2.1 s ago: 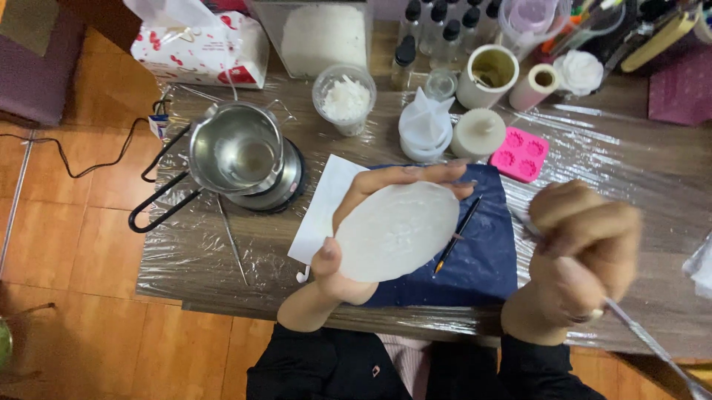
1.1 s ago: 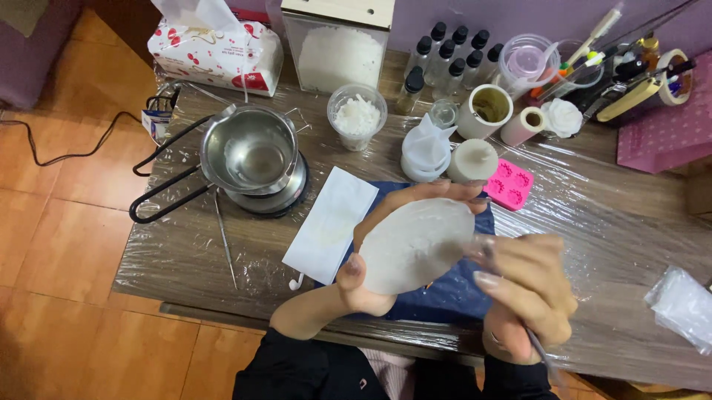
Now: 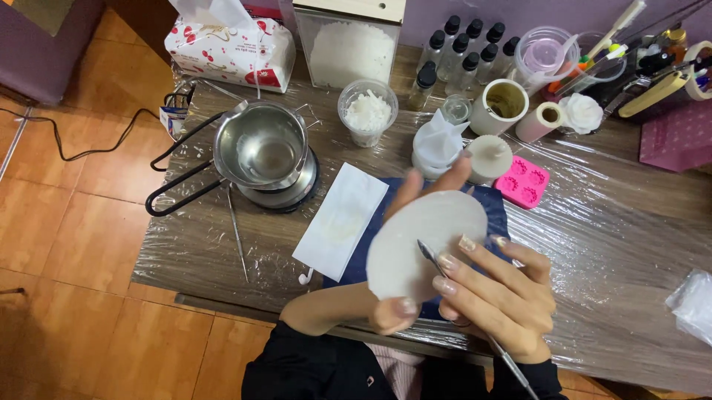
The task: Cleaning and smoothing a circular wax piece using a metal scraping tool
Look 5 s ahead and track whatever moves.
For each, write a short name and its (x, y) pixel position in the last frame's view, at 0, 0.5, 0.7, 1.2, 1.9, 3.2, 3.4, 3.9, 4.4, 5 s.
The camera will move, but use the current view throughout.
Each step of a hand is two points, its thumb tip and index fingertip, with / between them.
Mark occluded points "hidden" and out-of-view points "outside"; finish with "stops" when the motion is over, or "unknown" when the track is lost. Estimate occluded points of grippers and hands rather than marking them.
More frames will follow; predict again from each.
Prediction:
round white wax disc: (426, 246) (440, 232) (451, 223) (460, 233) (439, 247) (430, 268) (432, 272) (442, 267) (451, 272) (451, 275)
long metal scraping tool: (485, 333) (507, 320) (518, 316) (529, 322) (533, 327) (516, 346) (517, 349) (527, 345) (540, 344) (560, 342)
left hand: (409, 277)/(439, 170) (412, 246)/(431, 188) (437, 239)/(442, 194) (449, 261)/(452, 201) (383, 282)/(453, 211) (380, 316)/(427, 256) (383, 321)/(426, 264) (390, 304)/(441, 248) (394, 291)/(464, 243) (412, 264)/(490, 245)
right hand: (442, 301)/(437, 280) (470, 291)/(460, 278) (479, 284)/(467, 266) (487, 294)/(468, 280) (483, 293)/(465, 275) (472, 343)/(458, 299) (470, 342)/(458, 301) (483, 330)/(464, 299) (500, 332)/(476, 302) (520, 332)/(490, 304)

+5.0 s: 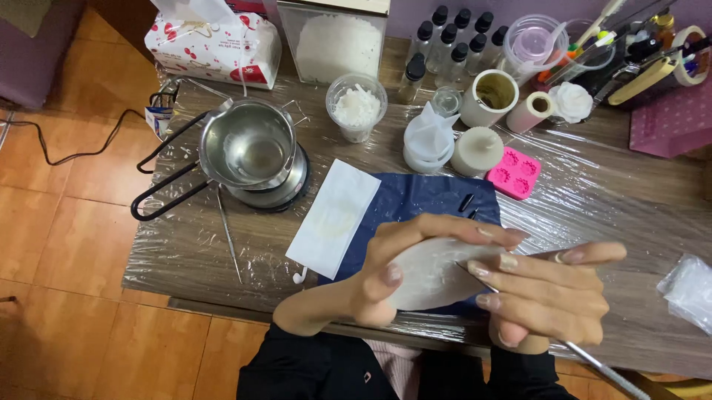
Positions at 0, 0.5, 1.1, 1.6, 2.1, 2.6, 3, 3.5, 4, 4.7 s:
round white wax disc: (442, 273) (436, 270) (464, 226) (453, 233) (443, 245) (422, 254) (418, 249) (420, 252) (418, 251) (448, 232)
long metal scraping tool: (554, 336) (566, 333) (604, 289) (587, 316) (593, 322) (581, 314) (575, 305) (572, 305) (572, 304) (610, 250)
left hand: (402, 264)/(481, 242) (411, 250)/(500, 239) (400, 218)/(480, 184) (393, 234)/(485, 188) (386, 240)/(486, 215) (395, 220)/(462, 247) (398, 208)/(477, 231) (403, 206)/(440, 247) (408, 205)/(431, 254) (421, 201)/(473, 191)
right hand: (514, 328)/(484, 300) (518, 322)/(484, 294) (552, 277)/(515, 254) (537, 297)/(498, 272) (527, 303)/(486, 280) (508, 305)/(473, 283) (505, 300)/(471, 279) (504, 301)/(472, 285) (506, 298)/(473, 280) (545, 260)/(508, 258)

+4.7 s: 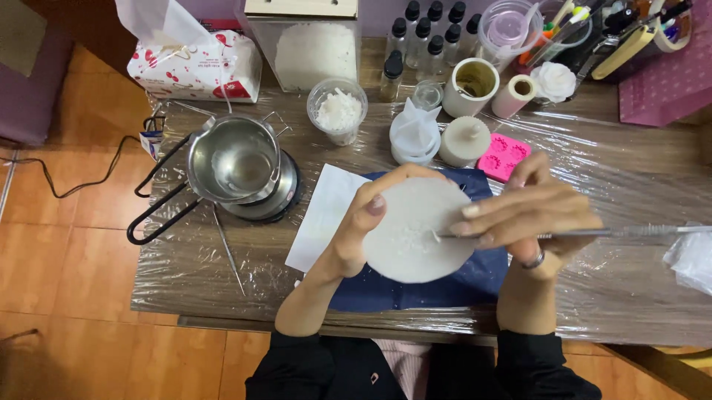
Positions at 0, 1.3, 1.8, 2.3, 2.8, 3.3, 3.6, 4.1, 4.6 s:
round white wax disc: (419, 230) (422, 205) (420, 213) (424, 205) (410, 205) (421, 217) (422, 219) (416, 215) (413, 217)
long metal scraping tool: (578, 233) (541, 273) (549, 271) (579, 275) (550, 284) (557, 285) (552, 293) (538, 289) (508, 301)
left hand: (386, 203)/(445, 187) (424, 216)/(416, 175) (426, 223)/(410, 186) (400, 238)/(416, 154) (427, 226)/(398, 167) (435, 238)/(425, 178) (444, 235)/(424, 179) (433, 229)/(416, 182) (428, 230)/(408, 187)
right hand: (516, 250)/(486, 249) (482, 257)/(453, 238) (485, 266)/(454, 247) (521, 259)/(484, 238) (488, 274)/(454, 255) (500, 273)/(471, 248) (491, 277)/(467, 251) (480, 270)/(455, 252) (454, 274)/(445, 247)

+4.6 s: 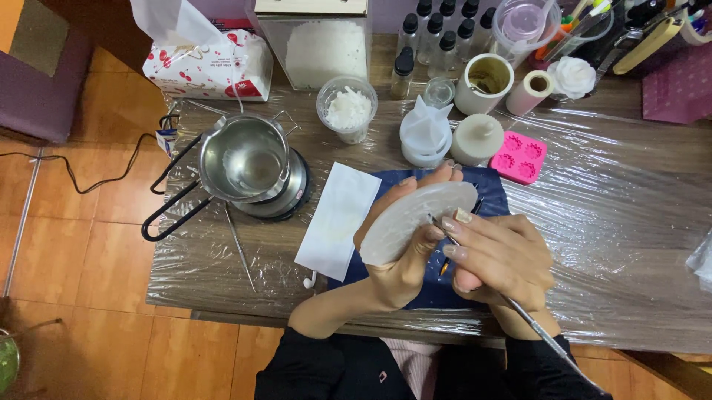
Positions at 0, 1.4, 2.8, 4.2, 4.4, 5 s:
round white wax disc: (417, 220) (411, 217) (421, 217) (427, 244) (430, 245) (441, 252)
long metal scraping tool: (516, 308) (565, 293) (579, 301) (556, 319) (558, 321) (581, 321)
left hand: (433, 234)/(412, 189) (431, 231)/(402, 181) (450, 232)/(445, 175) (450, 244)/(456, 203) (455, 244)/(459, 202) (468, 253)/(473, 211)
right hand: (460, 279)/(451, 250) (511, 282)/(485, 254) (505, 272)/(472, 256) (507, 301)/(486, 277) (511, 304)/(487, 278) (531, 310)/(499, 285)

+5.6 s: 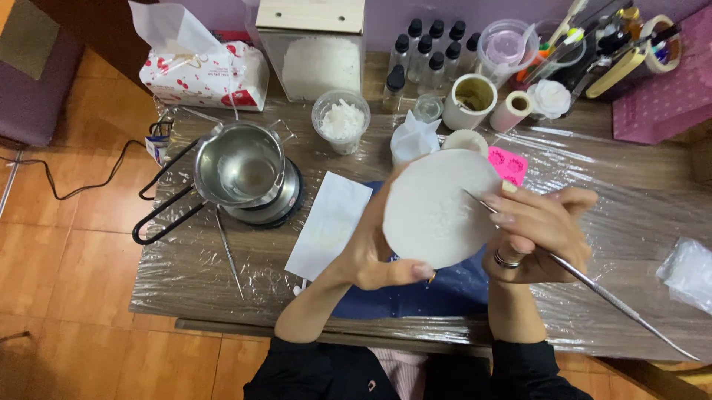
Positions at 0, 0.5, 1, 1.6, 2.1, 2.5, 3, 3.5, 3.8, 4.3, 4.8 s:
round white wax disc: (443, 209) (423, 200) (419, 213) (422, 226) (413, 234) (426, 236) (425, 249) (412, 234) (415, 238) (416, 245) (427, 250)
long metal scraping tool: (578, 276) (553, 279) (532, 284) (514, 302) (503, 309) (509, 312) (521, 319) (520, 314) (497, 311) (492, 321) (499, 319)
left hand: (424, 267)/(429, 167) (354, 207)/(408, 149) (352, 228)/(421, 166) (378, 282)/(406, 191) (366, 286)/(400, 199) (382, 287)/(419, 206) (370, 280)/(443, 216) (364, 279)/(407, 189) (362, 287)/(407, 194) (369, 295)/(407, 212) (375, 292)/(430, 214)
right hand: (517, 245)/(496, 227) (494, 259)/(478, 236) (482, 258)/(461, 239) (467, 282)/(448, 257) (463, 292)/(451, 264) (470, 295)/(455, 270) (484, 304)/(459, 284) (495, 314)/(477, 283) (464, 304)/(446, 274) (459, 314)/(446, 281) (463, 314)/(455, 284)

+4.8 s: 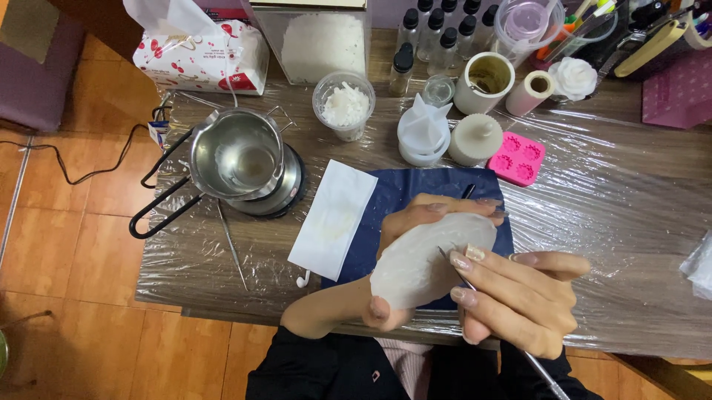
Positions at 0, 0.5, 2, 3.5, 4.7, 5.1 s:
round white wax disc: (432, 261) (428, 265) (425, 274) (429, 244) (412, 250) (415, 252)
long metal scraping tool: (511, 333) (519, 340) (544, 340) (550, 318) (541, 328) (542, 331)
left hand: (372, 307)/(436, 220) (373, 294)/(464, 223) (378, 269)/(489, 236) (364, 267)/(447, 181) (347, 269)/(435, 192) (349, 264)/(447, 196)
right hand: (470, 327)/(462, 292) (480, 335)/(472, 298) (511, 345)/(488, 303) (507, 297)/(489, 265) (495, 315)/(469, 281) (496, 318)/(470, 282)

